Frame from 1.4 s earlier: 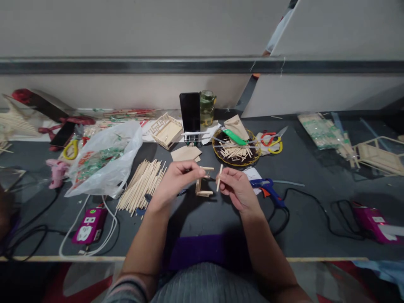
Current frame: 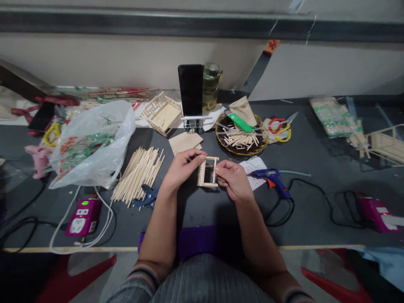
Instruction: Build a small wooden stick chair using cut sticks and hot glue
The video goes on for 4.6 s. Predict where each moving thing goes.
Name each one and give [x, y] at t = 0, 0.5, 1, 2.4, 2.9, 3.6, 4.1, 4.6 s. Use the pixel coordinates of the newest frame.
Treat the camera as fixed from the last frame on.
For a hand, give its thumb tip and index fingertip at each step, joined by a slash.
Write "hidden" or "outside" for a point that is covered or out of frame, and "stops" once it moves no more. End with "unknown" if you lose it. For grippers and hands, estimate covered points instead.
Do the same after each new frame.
wooden stick chair frame: [208, 172] [207, 172] [208, 172] [206, 173] [207, 174] [200, 176] [195, 169] [194, 169]
short cut wooden stick: [215, 171] [214, 171] [214, 171] [213, 172] [214, 172] [206, 170] [200, 157] [199, 156]
left hand: [208, 156]/[208, 157] [207, 156]/[208, 156] [207, 156]/[208, 156] [206, 155]/[206, 157] [206, 157]/[207, 159] [198, 157]/[201, 159] [194, 154]/[190, 152] unknown
right hand: [214, 167]/[218, 171] [213, 167]/[217, 172] [213, 168]/[218, 173] [213, 168]/[216, 173] [215, 168]/[217, 173] [213, 168]/[215, 168] [204, 160]/[199, 157] [203, 159]/[198, 160]

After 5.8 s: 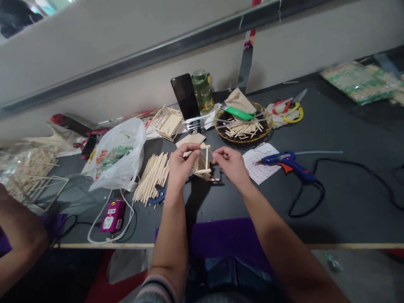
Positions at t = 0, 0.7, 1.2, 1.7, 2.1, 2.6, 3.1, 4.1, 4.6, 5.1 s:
right hand: [211, 153]/[213, 158] [207, 157]/[214, 165] [206, 157]/[214, 165] [206, 157]/[213, 164] [207, 157]/[212, 165] [215, 149]/[218, 158] [208, 162]/[214, 169] [209, 153]/[213, 163] [209, 154]/[215, 164] [213, 151]/[216, 162]

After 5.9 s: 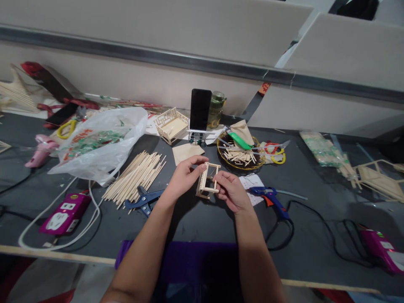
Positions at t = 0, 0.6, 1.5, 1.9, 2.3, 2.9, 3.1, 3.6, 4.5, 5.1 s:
wooden stick chair frame: [208, 181] [207, 179] [192, 161] [195, 168] [197, 169] [200, 168] [202, 167] [201, 169] [203, 177] [217, 181]
left hand: [208, 164]/[209, 161] [204, 194]/[210, 162] [177, 144]/[200, 152] [185, 148]/[201, 160] [188, 152]/[201, 168] [195, 154]/[199, 165] [197, 156]/[203, 159] [205, 179]/[202, 151] [211, 172]/[203, 155] [221, 193]/[224, 168]
right hand: [215, 175]/[215, 182] [232, 163]/[225, 173] [216, 171]/[217, 167] [210, 177]/[204, 167] [208, 181]/[201, 181] [205, 181]/[201, 183] [207, 180]/[202, 183] [206, 182]/[201, 183] [252, 162]/[249, 178] [255, 161]/[247, 172]

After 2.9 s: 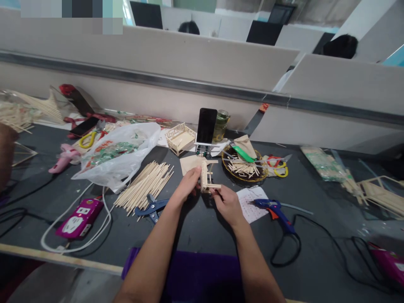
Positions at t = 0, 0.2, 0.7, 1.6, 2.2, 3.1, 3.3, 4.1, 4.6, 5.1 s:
wooden stick chair frame: [208, 178] [210, 177] [209, 179] [211, 185] [223, 190] [216, 196] [216, 196] [217, 181] [185, 164] [185, 167]
left hand: [203, 164]/[206, 175] [206, 166]/[210, 169] [213, 188]/[209, 162] [218, 182]/[211, 166] [227, 203]/[229, 178] [178, 165]/[183, 166] [209, 184]/[207, 170] [218, 192]/[212, 157] [173, 159]/[183, 150] [170, 161]/[185, 150]
right hand: [213, 190]/[208, 192] [214, 190]/[209, 192] [213, 191]/[208, 192] [257, 173]/[255, 189] [259, 172]/[253, 183] [255, 186]/[253, 188] [267, 190]/[257, 198] [259, 188]/[255, 186] [228, 203]/[225, 204] [229, 205]/[228, 207]

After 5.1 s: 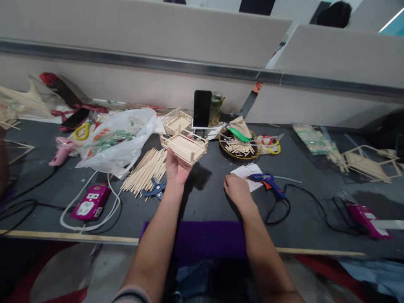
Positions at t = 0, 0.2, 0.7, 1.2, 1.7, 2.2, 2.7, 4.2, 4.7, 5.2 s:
wooden stick chair frame: [184, 146] [184, 145] [183, 144] [179, 144] [186, 149] [187, 147] [203, 155] [195, 151] [206, 169] [214, 172]
left hand: [170, 141]/[183, 132] [170, 141]/[183, 133] [168, 139]/[181, 132] [164, 140]/[177, 132] [167, 145]/[185, 133] [175, 144]/[187, 139] [193, 151]/[200, 151] [176, 145]/[197, 141] [204, 170]/[198, 148] [213, 185]/[211, 158]
right hand: [227, 181]/[226, 184] [233, 173]/[232, 175] [229, 175]/[227, 177] [228, 181]/[226, 183] [230, 177]/[228, 179] [244, 157]/[248, 155] [102, 113]/[105, 118] [230, 161]/[229, 157] [228, 161]/[224, 160] [234, 159]/[229, 158]

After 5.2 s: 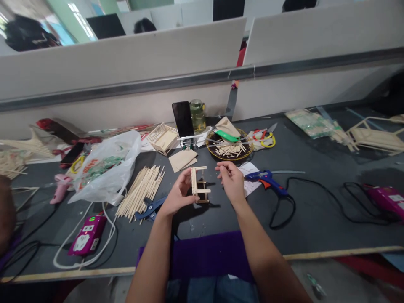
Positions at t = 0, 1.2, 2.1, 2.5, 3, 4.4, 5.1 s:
wooden stick chair frame: [199, 185] [177, 174] [163, 170] [165, 169] [164, 170] [174, 170] [177, 171]
left hand: [201, 199]/[196, 170] [160, 170]/[174, 165] [146, 176]/[164, 168] [147, 176]/[163, 170] [146, 177]/[163, 168] [156, 175]/[173, 167] [160, 173]/[174, 167]
right hand: [221, 167]/[217, 166] [221, 166]/[218, 168] [214, 188]/[202, 183] [212, 187]/[205, 192] [218, 175]/[213, 172] [209, 180]/[209, 184] [197, 175]/[200, 160]

